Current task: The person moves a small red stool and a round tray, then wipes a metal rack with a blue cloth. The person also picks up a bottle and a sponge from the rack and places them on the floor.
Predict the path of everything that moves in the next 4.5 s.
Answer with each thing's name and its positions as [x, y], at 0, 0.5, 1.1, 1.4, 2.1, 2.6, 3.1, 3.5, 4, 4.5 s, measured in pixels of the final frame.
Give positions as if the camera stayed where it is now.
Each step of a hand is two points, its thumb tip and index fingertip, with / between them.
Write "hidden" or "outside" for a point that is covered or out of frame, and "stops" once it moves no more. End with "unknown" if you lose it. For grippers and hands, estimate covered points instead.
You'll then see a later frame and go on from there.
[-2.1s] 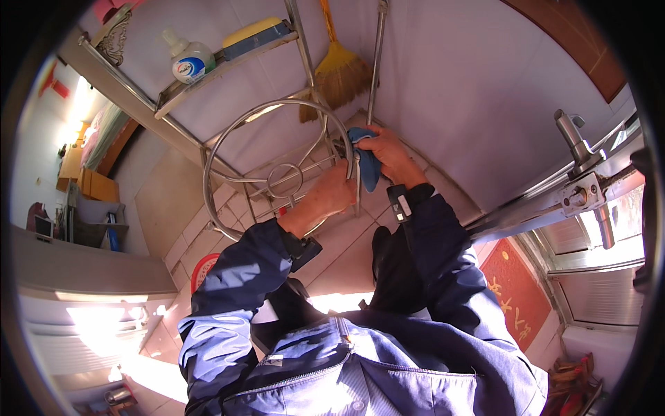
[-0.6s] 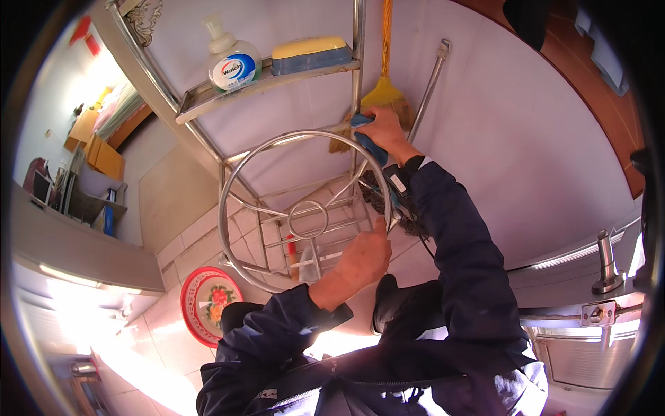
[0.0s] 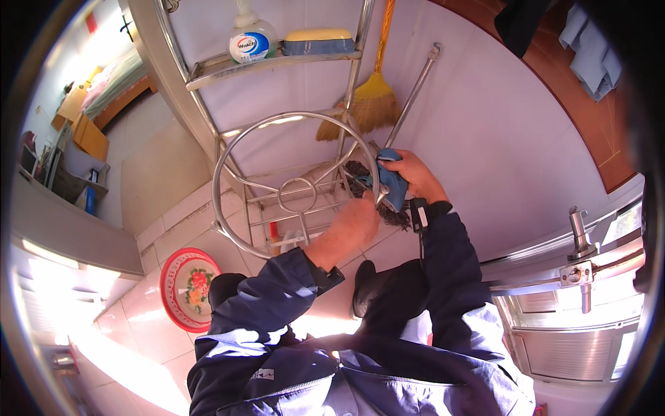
blue cloth: [391, 177] [363, 143] [343, 122] [360, 134] [352, 161] [329, 186] [354, 163] [351, 161] [312, 210] [308, 226]
left hand: [371, 215]/[364, 206] [364, 236]/[360, 213] [374, 241]/[371, 210] [375, 245]/[373, 214] [378, 244]/[372, 214] [380, 246]/[376, 218] [379, 247]/[373, 218] [379, 248]/[373, 217] [369, 287]/[371, 272] [296, 232]/[296, 221]
right hand: [381, 156]/[380, 155] [365, 151]/[369, 137] [351, 127]/[348, 112] [361, 137]/[365, 121] [365, 158]/[358, 153] [335, 177]/[328, 176] [359, 150]/[359, 149] [366, 153]/[357, 150] [322, 205]/[305, 196] [323, 229]/[307, 219]

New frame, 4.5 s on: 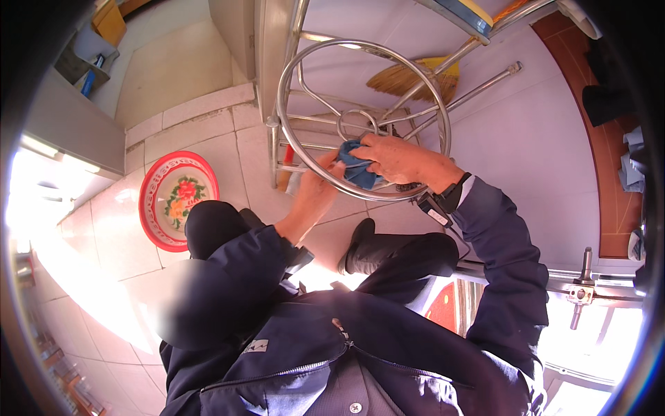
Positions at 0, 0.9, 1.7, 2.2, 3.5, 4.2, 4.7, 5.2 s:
blue cloth: [356, 164] [362, 191] [352, 188] [352, 178] [347, 117] [362, 126] [347, 120] [362, 144]
left hand: [344, 166]/[342, 155] [359, 174]/[360, 177] [356, 208]/[355, 183] [372, 193]/[354, 172] [329, 127]/[339, 111] [350, 126]/[369, 117] [338, 119]/[344, 109] [350, 150]/[365, 136]
right hand: [372, 173]/[357, 158] [395, 164]/[394, 165] [396, 162]/[395, 167] [393, 165]/[393, 171] [395, 169]/[397, 175] stops

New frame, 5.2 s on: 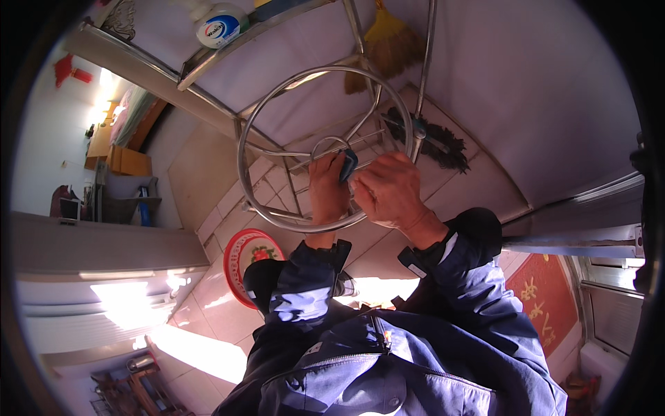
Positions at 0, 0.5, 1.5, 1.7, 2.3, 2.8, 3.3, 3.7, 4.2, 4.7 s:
blue cloth: [347, 163] [352, 144] [332, 159] [325, 153] [319, 143] [353, 168] [302, 169] [302, 158] [307, 156] [271, 153]
left hand: [342, 175]/[344, 155] [352, 149]/[356, 139] [316, 165]/[332, 150] [308, 152]/[319, 140] [310, 142]/[321, 130] [348, 159]/[360, 158] [293, 172]/[303, 162] [304, 154]/[304, 145] [317, 152]/[315, 150] [277, 141]/[271, 143]

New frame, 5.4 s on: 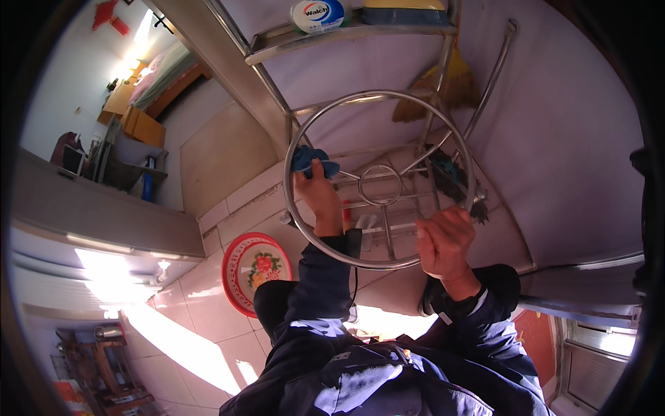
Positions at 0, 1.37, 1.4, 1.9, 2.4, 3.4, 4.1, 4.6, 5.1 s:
blue cloth: [313, 162] [322, 161] [323, 163] [360, 259] [393, 224] [416, 90] [396, 80] [448, 100] [429, 98]
left hand: [317, 159]/[310, 151] [328, 162]/[323, 159] [329, 163]/[326, 161] [359, 251]/[359, 250] [390, 257]/[403, 211] [427, 269]/[429, 248] [428, 265]/[427, 251] stops
right hand: [422, 229]/[423, 228] [417, 227]/[421, 228] [416, 227]/[420, 228] [409, 238]/[411, 215] [410, 245]/[394, 208] [421, 90]/[424, 89] [402, 87]/[398, 80] [472, 113]/[458, 104] [444, 101]/[428, 90]

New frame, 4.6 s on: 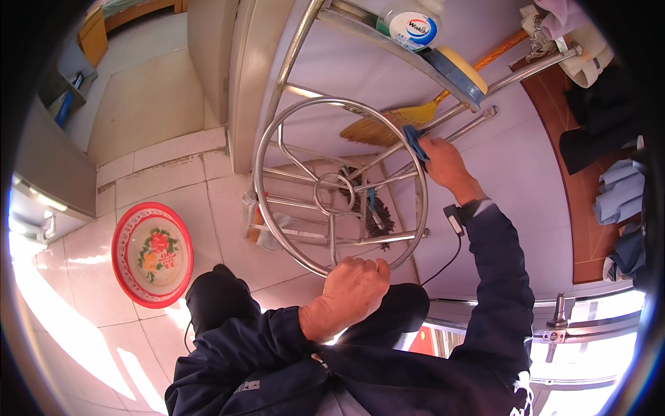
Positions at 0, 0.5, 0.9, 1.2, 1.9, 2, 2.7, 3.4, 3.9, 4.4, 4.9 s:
blue cloth: [415, 142] [401, 134] [408, 143] [409, 144] [410, 143] [410, 144] [417, 131] [394, 124] [388, 120] [372, 119] [328, 104]
right hand: [430, 162]/[422, 150] [413, 143]/[404, 127] [421, 149]/[421, 147] [421, 142]/[417, 139] [425, 150]/[423, 146] [422, 147]/[419, 143] [434, 132]/[425, 119] [410, 137]/[408, 116] [399, 135]/[399, 119] [378, 123]/[386, 111] [334, 109]/[344, 96]

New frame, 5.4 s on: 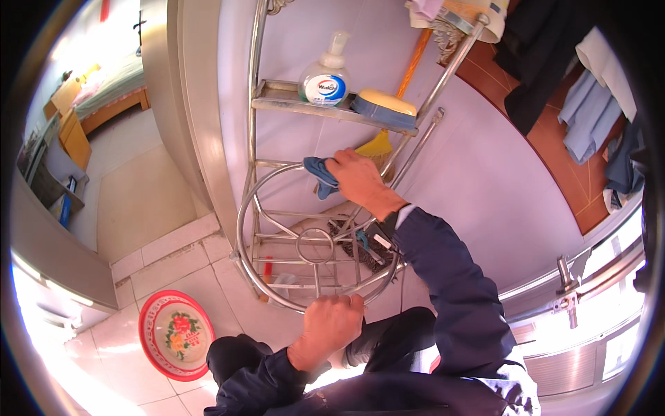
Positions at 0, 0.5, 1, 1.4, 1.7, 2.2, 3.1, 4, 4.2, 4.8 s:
blue cloth: [322, 175] [452, 114] [422, 118] [399, 153] [398, 147] [389, 152] [436, 94] [503, 68] [445, 148] [482, 78]
left hand: [361, 309]/[351, 310] [356, 307]/[345, 306] [357, 309]/[347, 309] [357, 311]/[346, 312] [357, 310]/[346, 311] [359, 312]/[348, 313] [347, 320]/[336, 318] [313, 364]/[304, 365] [318, 366]/[307, 359] [321, 364]/[307, 367]
right hand: [341, 179]/[333, 167] [459, 115]/[464, 100] [414, 113]/[411, 108] [390, 156]/[393, 146] [404, 142]/[404, 129] [384, 152]/[384, 152] [436, 89]/[433, 84] [506, 65]/[499, 61] [441, 137]/[438, 139] [480, 72]/[477, 73]

